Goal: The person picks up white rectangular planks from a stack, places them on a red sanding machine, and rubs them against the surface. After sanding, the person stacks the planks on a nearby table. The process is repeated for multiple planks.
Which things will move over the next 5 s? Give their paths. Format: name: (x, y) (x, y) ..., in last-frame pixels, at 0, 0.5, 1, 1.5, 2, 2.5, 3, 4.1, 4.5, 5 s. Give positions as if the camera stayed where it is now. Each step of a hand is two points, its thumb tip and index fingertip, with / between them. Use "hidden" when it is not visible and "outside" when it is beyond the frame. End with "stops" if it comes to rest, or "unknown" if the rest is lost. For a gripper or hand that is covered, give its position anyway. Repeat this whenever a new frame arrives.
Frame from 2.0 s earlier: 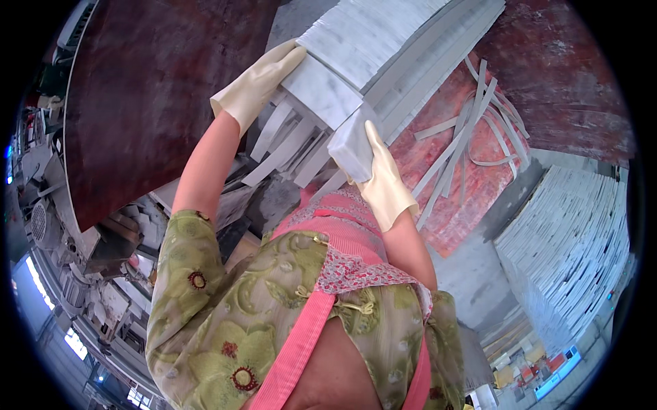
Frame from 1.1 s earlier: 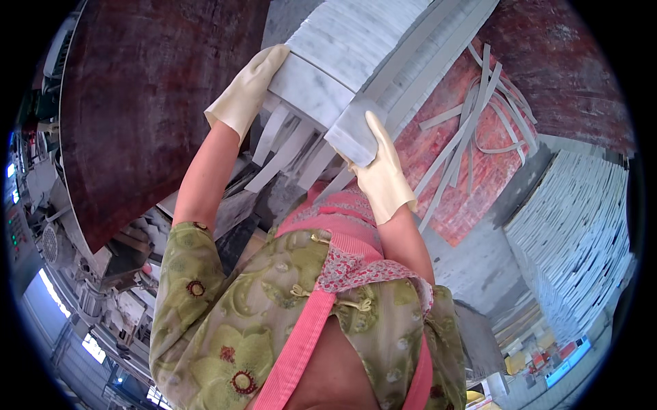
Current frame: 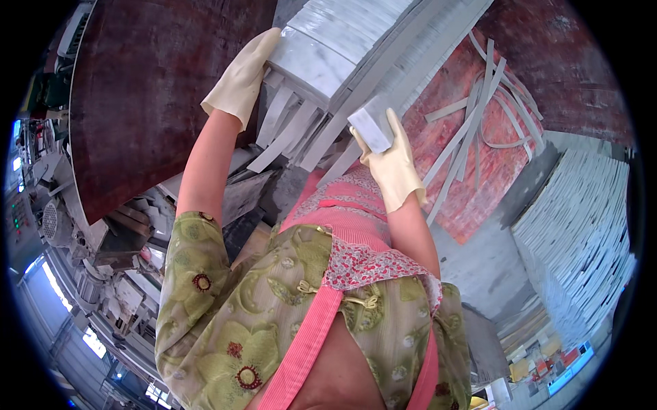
small stack of white marble tiles: (372, 125) (353, 101) (383, 93) (384, 98) (380, 137) (398, 144) (400, 159) (472, 213) (474, 221) (475, 228)
left hand: (273, 39)/(282, 33) (293, 32)/(303, 33) (315, 9)/(315, 5) (321, 9)/(324, 10) (227, 63)/(240, 63) (303, 78)/(305, 88) (351, 144)/(369, 136) (447, 186)/(438, 172) (376, 139)/(378, 140) (425, 67)/(423, 61)
right hand: (387, 112)/(378, 110) (374, 85)/(355, 87) (395, 85)/(377, 81) (399, 89)/(383, 84) (398, 123)/(378, 121) (395, 146)/(402, 131) (408, 153)/(401, 142) (456, 224)/(478, 204) (471, 248)/(462, 247) (483, 221)/(482, 225)

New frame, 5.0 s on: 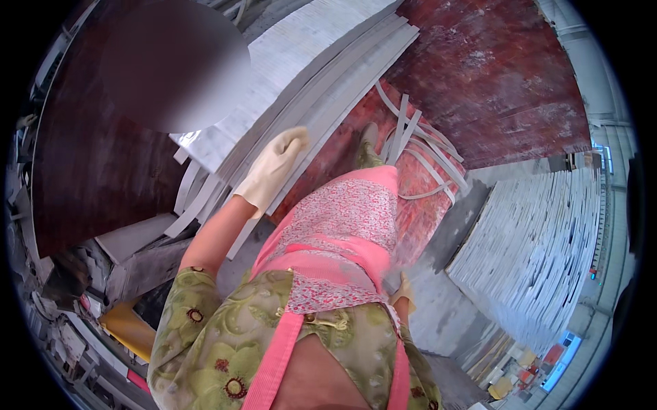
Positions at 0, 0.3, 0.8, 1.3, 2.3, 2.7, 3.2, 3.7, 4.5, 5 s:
small stack of white marble tiles: (392, 281) (415, 213) (434, 95) (406, 21) (411, 21) (407, 21) (406, 21) (406, 15) hidden hidden
long white foam strip: (399, 128) (399, 128) (399, 128) (399, 128) (399, 128) (399, 128) (399, 128) (399, 128) (399, 128) (407, 144)
left hand: (303, 140)/(308, 133) (372, 72)/(377, 57) (371, 45)/(384, 36) (373, 47)/(384, 34) (374, 48)/(383, 35) (374, 49)/(383, 36) (373, 51)/(381, 38) (370, 50)/(379, 36) (372, 38)/(380, 32) (379, 29)/(385, 26)
right hand: (398, 273)/(401, 277) (414, 205)/(421, 209) (432, 95)/(438, 97) (410, 31)/(412, 18) (434, 29)/(433, 32) (425, 29)/(417, 41) (419, 29)/(416, 42) (415, 34)/(418, 25) (415, 142)/(417, 156) (389, 151)/(390, 159)

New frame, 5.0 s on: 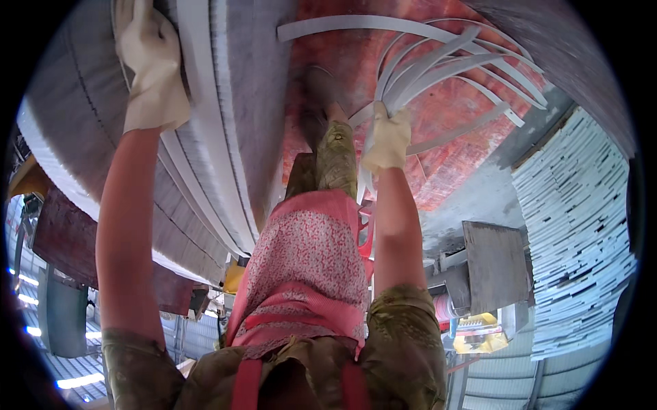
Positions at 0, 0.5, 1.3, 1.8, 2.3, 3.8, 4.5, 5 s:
long white foam strip: (423, 82) (435, 92) (445, 106) (519, 180) (495, 378) (539, 229) (542, 188) (545, 194)
long white foam strip: (419, 68) (424, 80) (436, 81) (494, 102) (527, 228) (521, 156) (516, 121) (523, 122)
left hand: (133, 7)/outside (137, 9)/outside (234, 99)/(236, 60) (230, 223)/(232, 209) (217, 233)/(220, 216) (226, 292)/(222, 276) (233, 293)/(230, 279) (238, 290)/(235, 274)
right hand: (378, 106)/(389, 105) (393, 114)/(402, 118) (380, 159)/(381, 154) (396, 178)/(400, 170) (391, 213)/(402, 204) (431, 194)/(438, 187) (419, 175)/(427, 165) (419, 177)/(426, 169)

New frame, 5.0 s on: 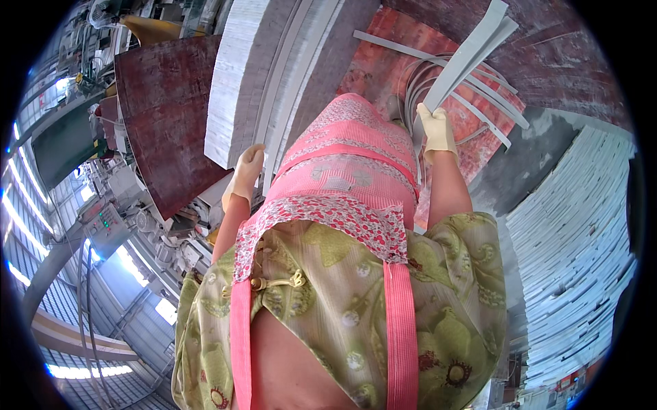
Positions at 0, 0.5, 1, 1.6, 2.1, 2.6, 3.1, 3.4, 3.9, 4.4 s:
long white foam strip: (470, 64) (468, 63) (471, 63) outside outside (189, 75) (210, 91) (211, 88) (220, 58) (258, 50)
long white foam strip: (462, 55) (461, 55) (464, 56) outside hidden (273, 4) (279, 31) (280, 34) (275, 44) (300, 63)
left hand: (260, 152)/(263, 148) (260, 151)/(263, 146) (263, 148)/(265, 141) (315, 73)/(313, 44) (296, 95)/(277, 45) (194, 169)/(179, 150) (196, 177)/(215, 166) (197, 176)/(216, 164) (210, 151)/(203, 140) (228, 157)/(218, 148)
right hand: (418, 106)/(424, 112) (417, 105)/(423, 113) (418, 104)/(426, 110) (394, 46)/(395, 45) unknown

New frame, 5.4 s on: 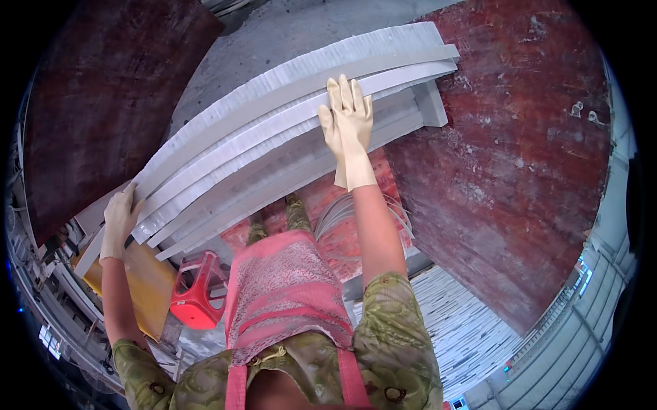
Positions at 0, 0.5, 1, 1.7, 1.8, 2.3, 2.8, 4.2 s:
long white foam strip: (272, 127) (273, 122) (271, 126) (231, 139) (233, 138) (246, 129) (203, 112) (203, 112)
long white foam strip: (262, 107) (262, 101) (246, 102) stops
left hand: (139, 202)/(132, 184) (143, 203)/(135, 187) (140, 198)/(129, 171) (222, 239)/(210, 221) (210, 228)/(196, 210) (187, 193)/(166, 182) (180, 194)/(163, 175) (190, 245)/(196, 247)
right hand: (322, 107)/(330, 80) (321, 85)/(337, 59) (320, 87)/(332, 59) (331, 118)/(329, 90) (335, 114)/(334, 88) (342, 109)/(338, 85) (323, 134)/(333, 102) (353, 235)/(348, 240)

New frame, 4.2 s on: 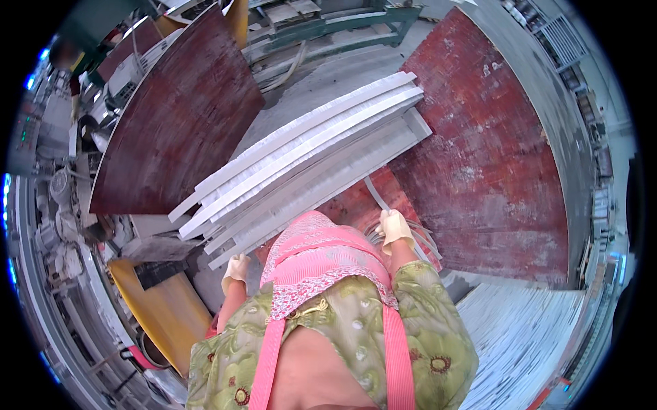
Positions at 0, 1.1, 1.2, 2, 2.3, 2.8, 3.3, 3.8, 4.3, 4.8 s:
left hand: (243, 254)/(247, 259) (283, 308)/(285, 309) (280, 310)/(284, 309) (271, 339)/(276, 336) (246, 342)/(253, 339) (217, 322)/(223, 322) (189, 344)/(192, 341) (135, 342)/(134, 350) (137, 343)/(141, 353) (132, 345)/(138, 344)
right hand: (384, 211)/(381, 220) (303, 189)/(305, 191) (288, 201)/(289, 202) (236, 248)/(243, 244) (208, 260)/(214, 260) (178, 267)/(179, 262) (173, 280)/(175, 278) (136, 272)/(140, 270) (122, 283)/(124, 281) (122, 323)/(118, 321)

